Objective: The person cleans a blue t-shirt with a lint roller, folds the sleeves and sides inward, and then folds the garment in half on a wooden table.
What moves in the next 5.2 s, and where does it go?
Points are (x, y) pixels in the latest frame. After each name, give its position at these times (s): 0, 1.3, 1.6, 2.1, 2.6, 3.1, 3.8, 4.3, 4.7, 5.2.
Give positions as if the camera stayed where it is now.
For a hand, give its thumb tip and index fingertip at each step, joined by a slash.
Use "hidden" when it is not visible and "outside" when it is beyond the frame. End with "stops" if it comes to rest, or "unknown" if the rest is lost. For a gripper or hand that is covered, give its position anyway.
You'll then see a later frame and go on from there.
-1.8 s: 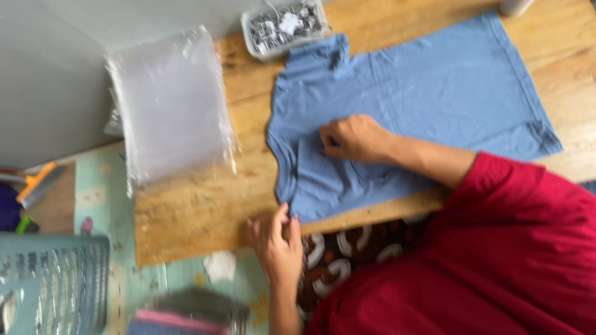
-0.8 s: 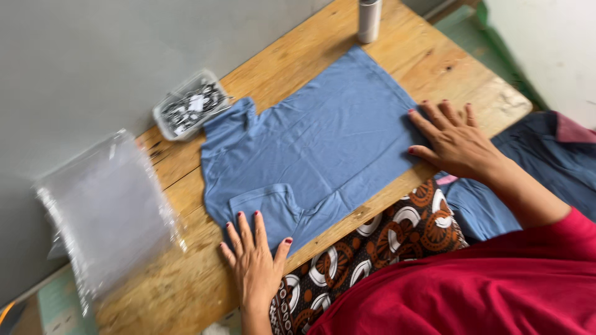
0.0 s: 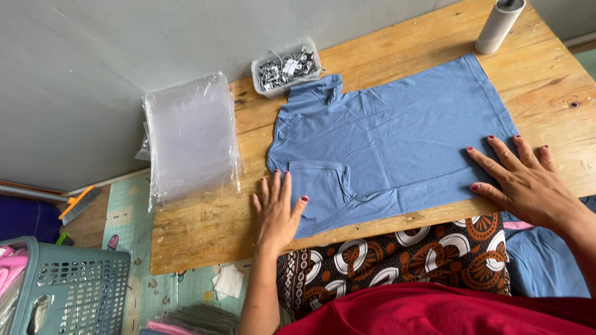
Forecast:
blue t-shirt: (386, 149) (387, 159) (388, 154) (393, 169) (389, 156) (386, 143) (379, 140) (381, 138) (380, 141) (378, 143)
left hand: (304, 196)/(287, 170) (285, 110)/(285, 84) (279, 126)/(287, 109) (261, 150)/(275, 132) (263, 135)/(272, 129) (294, 136)/(293, 123) (253, 133)/(258, 129) (263, 141)/(263, 129) (265, 140)/(265, 129) (262, 135)/(264, 128)
right hand: (477, 189)/(469, 149) (451, 76)/(450, 70) (466, 83)/(465, 75) (476, 89)/(472, 78) (479, 81)/(476, 67) (469, 67)/(466, 49) (463, 65)/(461, 49) (308, 171)/(304, 166) (261, 233)/(258, 223) (294, 231)/(278, 206)

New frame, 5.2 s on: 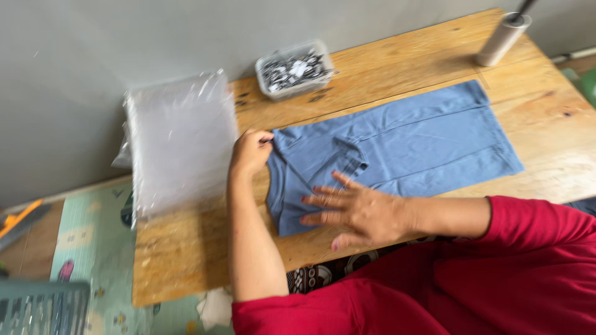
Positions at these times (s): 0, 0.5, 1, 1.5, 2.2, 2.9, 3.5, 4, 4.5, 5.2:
blue t-shirt: (391, 154) (376, 162) (386, 147) (397, 155) (411, 155) (426, 161) (412, 167) (377, 182) (367, 175) (385, 162)
left hand: (271, 144)/(273, 137) (270, 134)/(264, 130) (349, 152)/(338, 128) (468, 128)/(445, 99) (525, 175)/(521, 170) (552, 181)/(551, 180) (506, 175)/(505, 170) (335, 224)/(331, 220) (300, 195)/(289, 172) (322, 147)/(316, 134)
right hand: (332, 247)/(307, 219) (476, 89)/(471, 83) (489, 84)/(484, 77) (480, 84)/(479, 75) (464, 94)/(469, 87) (480, 92)/(480, 72) (505, 79)/(499, 65) (343, 115)/(337, 107) (396, 182)/(383, 138) (385, 265)/(350, 220)

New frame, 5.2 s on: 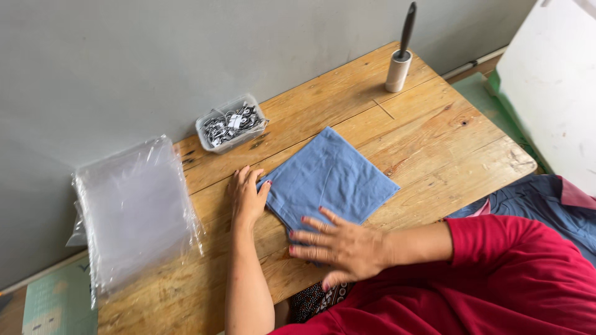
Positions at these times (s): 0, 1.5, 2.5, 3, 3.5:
blue t-shirt: (328, 186) (296, 141) (301, 191) stops
left hand: (268, 184)/(262, 171) (239, 167)/(259, 147) (317, 186)/(300, 162) (340, 211)/(323, 178) (342, 212)/(324, 175)
right hand: (326, 289)/(294, 251) (288, 177)/(274, 168) (244, 106)/(240, 96) (250, 108)/(237, 105) (244, 87)/(240, 83)

